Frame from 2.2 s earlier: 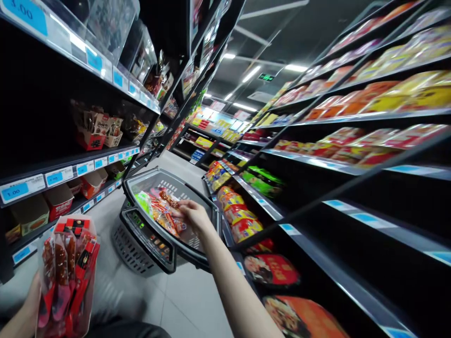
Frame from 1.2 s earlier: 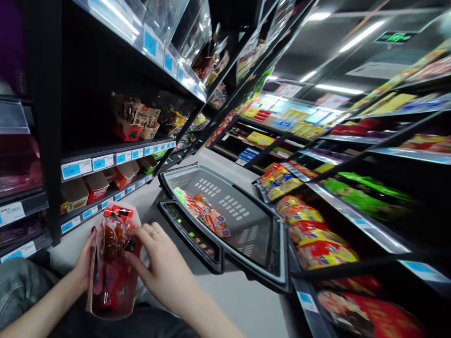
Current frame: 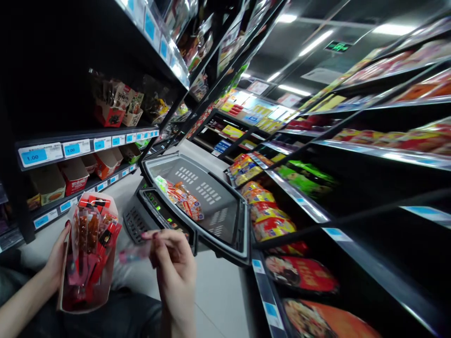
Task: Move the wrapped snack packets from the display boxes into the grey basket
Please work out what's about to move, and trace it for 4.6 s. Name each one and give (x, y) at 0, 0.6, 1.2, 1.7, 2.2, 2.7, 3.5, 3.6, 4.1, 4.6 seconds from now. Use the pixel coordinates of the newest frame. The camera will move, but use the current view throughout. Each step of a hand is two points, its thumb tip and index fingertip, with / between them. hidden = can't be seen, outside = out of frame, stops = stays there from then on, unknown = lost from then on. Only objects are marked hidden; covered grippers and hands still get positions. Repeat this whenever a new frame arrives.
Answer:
red-topped clear snack packet: (139, 252) (146, 232) (144, 229) (197, 204) hidden hidden hidden hidden hidden hidden
red-topped clear snack packet: hidden hidden hidden hidden hidden (95, 224) (133, 257) (133, 268) (136, 238) (141, 238)
right hand: (157, 238)/(153, 238) (149, 243)/(162, 247) (144, 242)/(161, 249) (200, 192)/(206, 195) unknown

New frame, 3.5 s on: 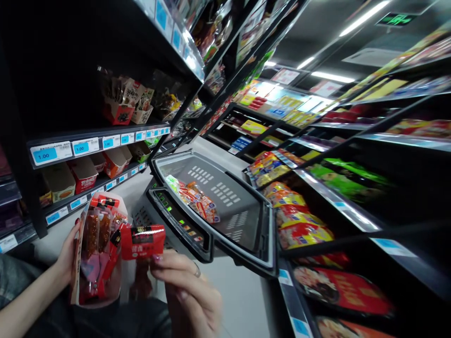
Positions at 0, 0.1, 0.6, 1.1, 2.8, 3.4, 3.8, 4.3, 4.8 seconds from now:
red-topped clear snack packet: (142, 260) (143, 271) (146, 239) (151, 240) (206, 209) hidden hidden hidden hidden
red-topped clear snack packet: hidden hidden hidden hidden hidden (106, 236) (150, 239) (133, 246) (147, 229)
right hand: (172, 277)/(155, 270) (159, 267)/(153, 263) (156, 241)/(164, 236) (160, 240)/(165, 238) (198, 200)/(200, 201) (109, 236)/(108, 236) (159, 238)/(150, 239) (142, 254)/(149, 251) (152, 242)/(163, 247)

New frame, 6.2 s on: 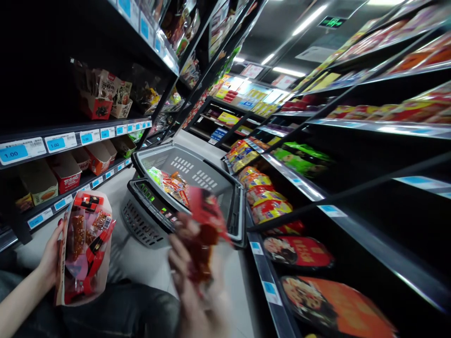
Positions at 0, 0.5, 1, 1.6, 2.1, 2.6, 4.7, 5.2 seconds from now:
red-topped clear snack packet: hidden hidden hidden (87, 236) (114, 245) (106, 209) hidden hidden
left hand: (70, 226)/(78, 221) (70, 225)/(81, 220) (71, 221)/(83, 221) (73, 224)/(86, 225) stops

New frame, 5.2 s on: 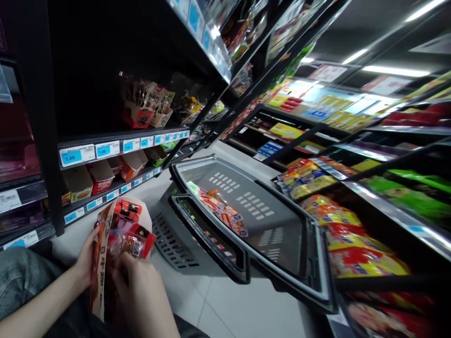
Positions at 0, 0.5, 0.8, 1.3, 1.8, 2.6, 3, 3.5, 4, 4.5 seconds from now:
red-topped clear snack packet: (125, 252) (182, 246) (184, 246) (186, 283) (172, 246) (345, 254) hidden hidden hidden hidden
red-topped clear snack packet: hidden hidden hidden hidden hidden hidden hidden (118, 260) (154, 253) (160, 284)
right hand: (123, 268)/(119, 276) (199, 238)/(190, 249) (199, 243)/(192, 248) (205, 269)/(195, 270) (184, 257)/(185, 253) (366, 260)/(343, 252) (226, 224)/(230, 230) (132, 271)/(133, 273) (154, 261)/(156, 271) (168, 266)/(161, 253)

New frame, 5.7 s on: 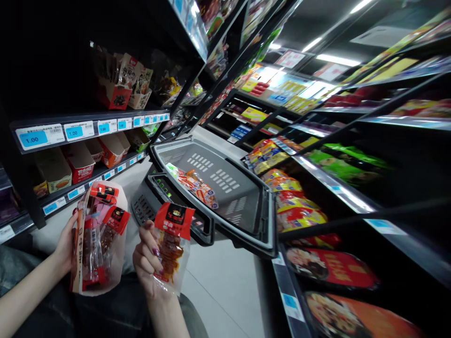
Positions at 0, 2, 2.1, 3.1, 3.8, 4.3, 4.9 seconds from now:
red-topped clear snack packet: (170, 247) (200, 192) hidden hidden hidden hidden hidden
red-topped clear snack packet: hidden (113, 235) (114, 237) (108, 226) (124, 228) (159, 247) (136, 239)
right hand: (167, 233)/(153, 228) (196, 200)/(192, 197) (212, 187)/(205, 186) (110, 245)/(107, 232) (132, 239)/(132, 239) (151, 242)/(147, 246) (148, 240)/(143, 243)

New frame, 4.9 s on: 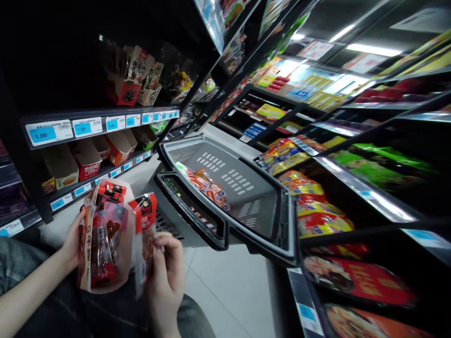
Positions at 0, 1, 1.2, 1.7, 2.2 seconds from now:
red-topped clear snack packet: (144, 239) (246, 215) (225, 207) hidden hidden
red-topped clear snack packet: hidden hidden hidden (110, 218) (135, 220)
left hand: (90, 212)/(107, 215) (89, 211)/(103, 215) (89, 210)/(103, 214) (87, 210)/(100, 210) (97, 212)/(116, 219)
right hand: (157, 242)/(152, 244) (243, 188)/(255, 207) (224, 193)/(228, 205) (95, 238)/(95, 239) (148, 216)/(143, 226)

